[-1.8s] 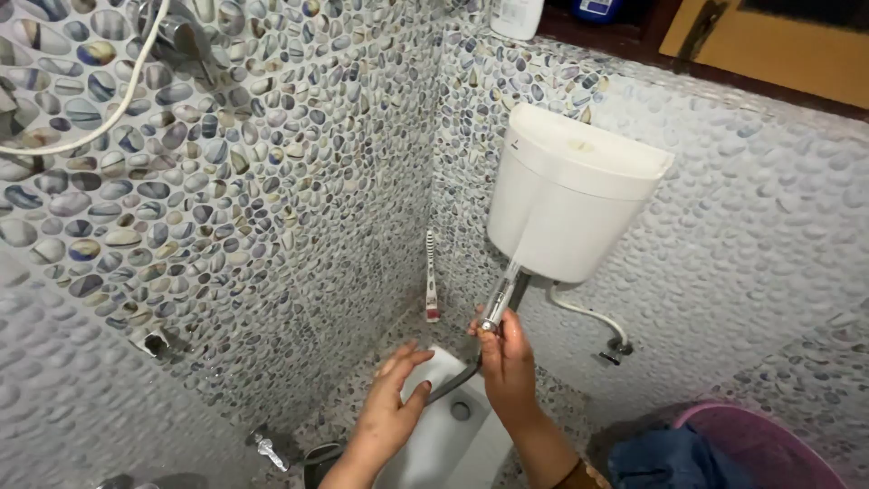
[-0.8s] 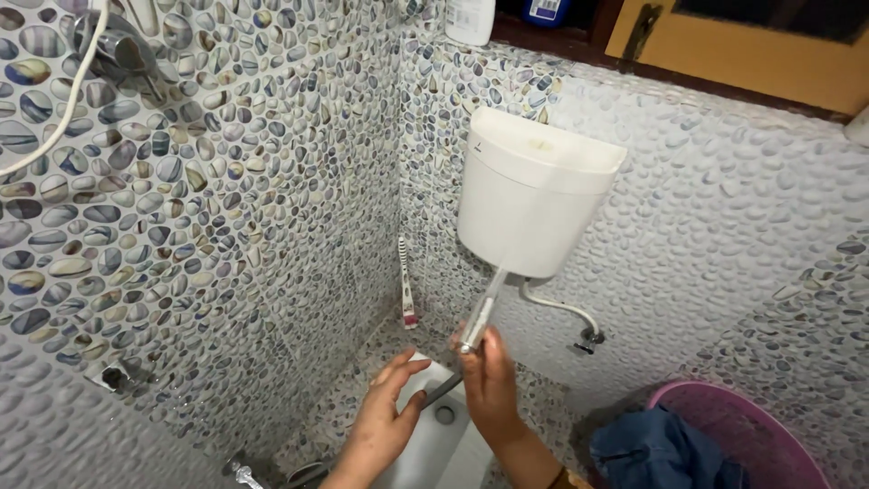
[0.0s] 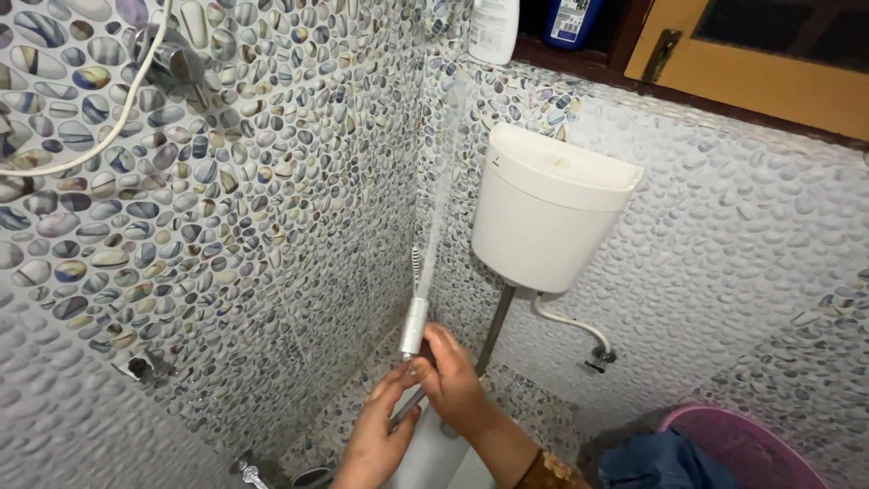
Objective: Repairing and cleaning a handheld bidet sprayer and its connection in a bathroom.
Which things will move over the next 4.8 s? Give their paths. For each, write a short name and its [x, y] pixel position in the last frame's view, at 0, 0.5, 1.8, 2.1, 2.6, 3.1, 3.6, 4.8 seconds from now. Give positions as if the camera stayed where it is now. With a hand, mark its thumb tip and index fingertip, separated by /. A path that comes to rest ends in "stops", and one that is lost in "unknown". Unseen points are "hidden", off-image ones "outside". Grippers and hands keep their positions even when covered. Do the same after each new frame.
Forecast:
chrome handheld bidet sprayer with hose: [413, 337] [459, 341] [474, 360] [449, 354] [436, 327] [438, 340] [475, 353] [503, 409]
left hand: [416, 410]/[418, 374] [435, 410]/[438, 377] [454, 436]/[456, 390] [435, 438]/[432, 391] [418, 439]/[415, 394] [421, 442]/[417, 397] [473, 434]/[457, 391] outside/[478, 465]
right hand: [413, 362]/[414, 328] [455, 359]/[461, 339] [470, 379]/[471, 358] [447, 374]/[446, 350] [435, 346]/[432, 330] [435, 361]/[435, 347] [475, 374]/[468, 368] [506, 431]/[506, 402]

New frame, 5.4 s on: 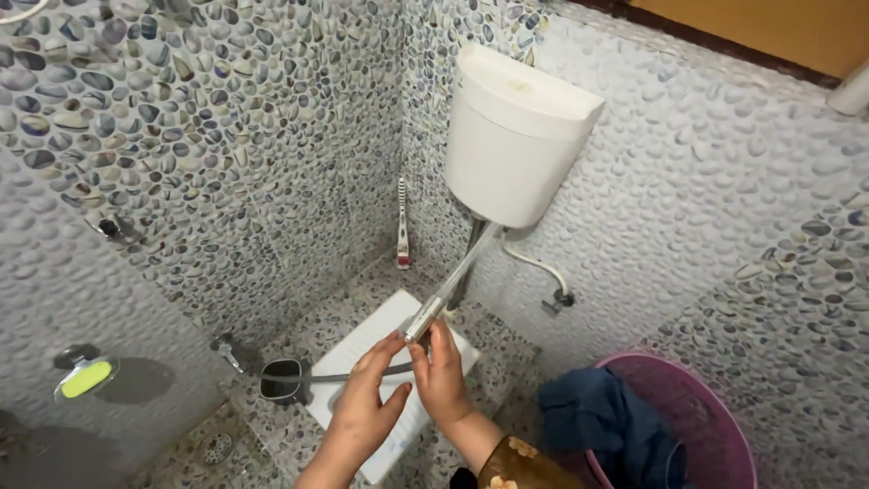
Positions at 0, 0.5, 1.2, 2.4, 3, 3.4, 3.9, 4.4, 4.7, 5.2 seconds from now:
chrome handheld bidet sprayer with hose: [418, 326] [423, 336] [393, 333] [467, 351] [476, 357] [482, 357] [490, 363] [494, 368] stops
left hand: [406, 389]/[400, 340] [410, 407]/[406, 355] [388, 414]/[381, 364] [436, 442]/[436, 388] [448, 447]/[451, 392] [449, 449]/[453, 394] [448, 453]/[453, 398] stops
right hand: [413, 342]/[417, 322] [416, 354]/[419, 336] [392, 350]/[394, 335] [463, 366]/[461, 363] [472, 374]/[473, 362] [476, 372]/[478, 362] [486, 379]/[484, 370] [488, 384]/[487, 377] [494, 382]/[493, 375] [496, 381]/[493, 373]

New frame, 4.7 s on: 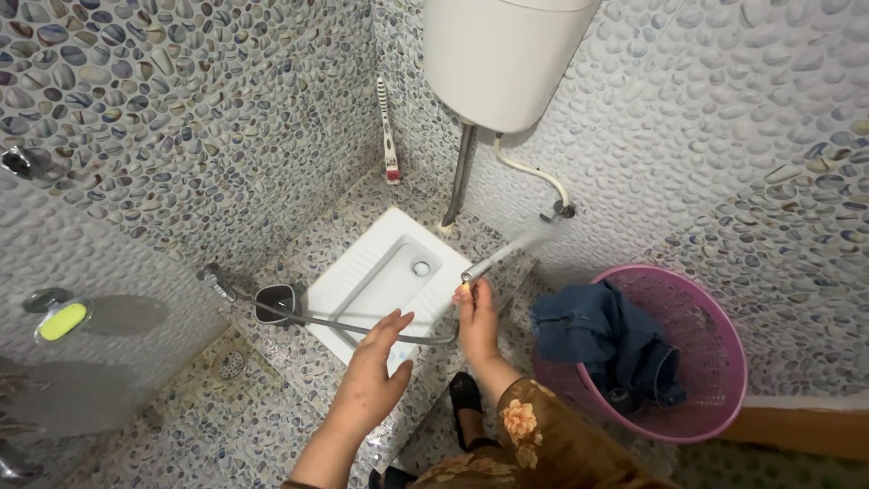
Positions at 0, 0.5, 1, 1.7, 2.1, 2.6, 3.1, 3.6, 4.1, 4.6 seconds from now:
chrome handheld bidet sprayer with hose: [470, 277] [470, 277] [467, 276] [429, 262] [401, 246] [385, 244] [388, 226] [421, 232] [416, 246] [415, 261]
left hand: [409, 367]/[412, 314] [409, 365]/[413, 312] [406, 365]/[410, 313] [381, 361]/[380, 309] [363, 358]/[353, 307] [357, 357]/[348, 305] [355, 358]/[346, 308] [368, 357]/[360, 306] [370, 365]/[361, 314] [369, 370]/[361, 318]
right hand: [465, 292]/[464, 284] [465, 290]/[463, 282] [463, 290]/[462, 284] [426, 277]/[425, 269] [399, 262]/[400, 248] [385, 258]/[384, 245] [388, 241]/[387, 228] [420, 246]/[420, 238] [416, 259]/[415, 252] [415, 271]/[412, 265]

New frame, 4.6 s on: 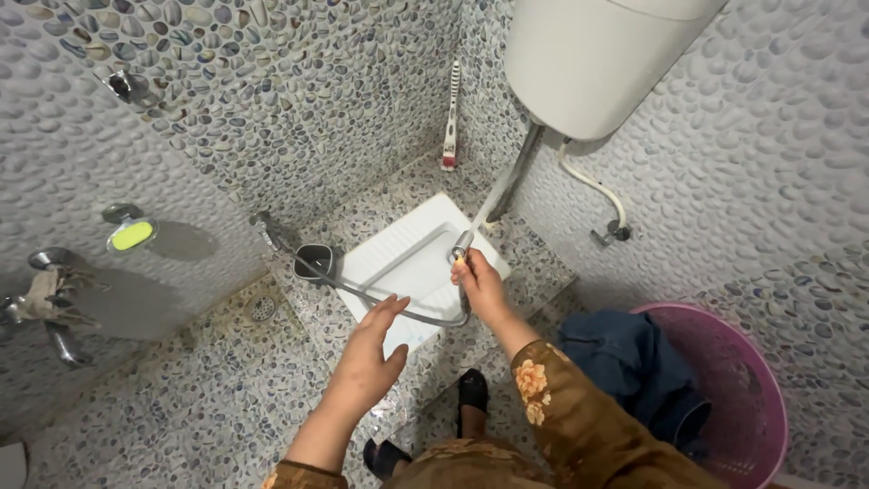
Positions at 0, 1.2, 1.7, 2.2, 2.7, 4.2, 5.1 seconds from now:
chrome handheld bidet sprayer with hose: [460, 253] [465, 257] [461, 247] [465, 252] [466, 261] [427, 188] [479, 130]
left hand: [404, 350]/[406, 298] [406, 352]/[408, 302] [403, 354]/[405, 305] [403, 353]/[405, 304] [405, 353]/[408, 303] [376, 320]/[371, 270] [375, 291]/[363, 245]
right hand: [459, 263]/[456, 256] [462, 268]/[459, 265] [458, 260]/[460, 248] [463, 262]/[461, 252] [466, 269]/[459, 265] [428, 205]/[421, 192] [486, 119]/[470, 112]

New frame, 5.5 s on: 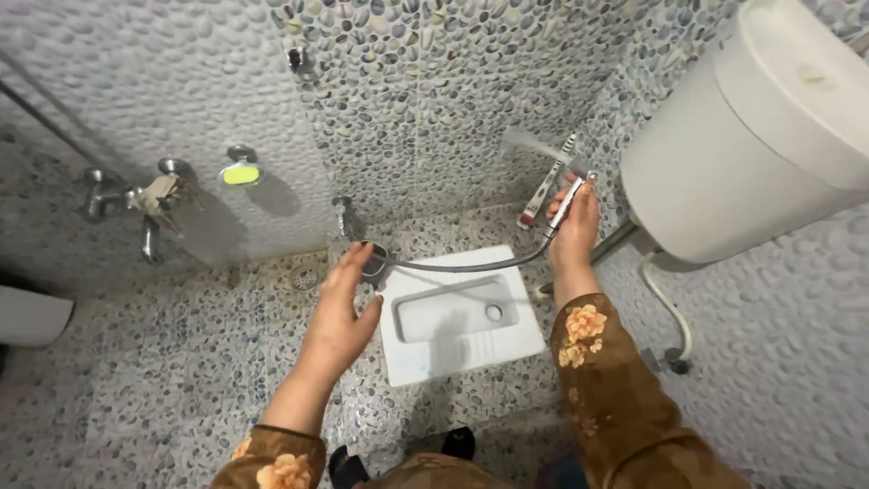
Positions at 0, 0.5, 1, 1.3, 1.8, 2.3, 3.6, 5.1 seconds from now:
chrome handheld bidet sprayer with hose: [569, 200] [511, 183] [454, 179] [419, 184] [380, 202] [377, 246] [376, 471] outside
left hand: [378, 303]/[367, 246] [329, 306]/[312, 252] [289, 318]/[269, 268] [268, 330]/[244, 279] [242, 352]/[218, 301] [258, 362]/[243, 314] [316, 472]/[327, 435] outside/[376, 466]
right hand: [589, 188]/[570, 176] [524, 170]/[506, 161] [462, 167]/[444, 161] [426, 173]/[410, 167] [382, 194]/[369, 189] [382, 258]/[377, 259] [371, 481]/[375, 477] outside

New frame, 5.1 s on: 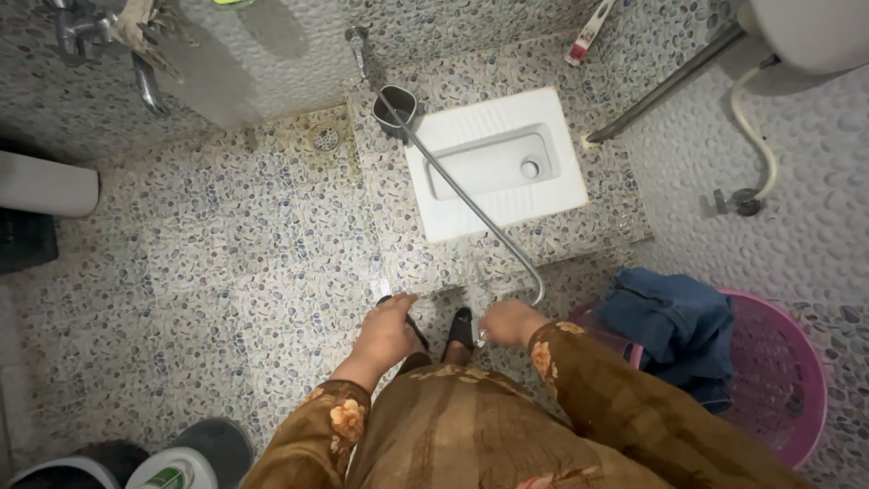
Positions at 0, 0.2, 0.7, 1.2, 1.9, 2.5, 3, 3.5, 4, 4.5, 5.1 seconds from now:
chrome handheld bidet sprayer with hose: [483, 336] [486, 333] [463, 336] [453, 276] [456, 294] [467, 297] [487, 294] [500, 294] [458, 293] [457, 288] [465, 288]
left hand: [403, 325]/[413, 295] [403, 328]/[412, 295] [398, 332]/[406, 299] [394, 331]/[395, 301] [402, 329]/[409, 296] [404, 329]/[412, 300] [406, 334]/[423, 298] [421, 334]/[433, 295] [414, 325]/[431, 291] [398, 320]/[414, 283] [395, 301]/[421, 272]
right hand: [487, 341]/[489, 332] [489, 338]/[489, 329] [469, 340]/[476, 334] [449, 287]/[443, 280] [468, 282]/[457, 280] [474, 288]/[465, 285] [498, 287]/[487, 284] [510, 287]/[500, 282] [463, 285]/[455, 285] [462, 282]/[454, 281] [470, 281]/[464, 281]

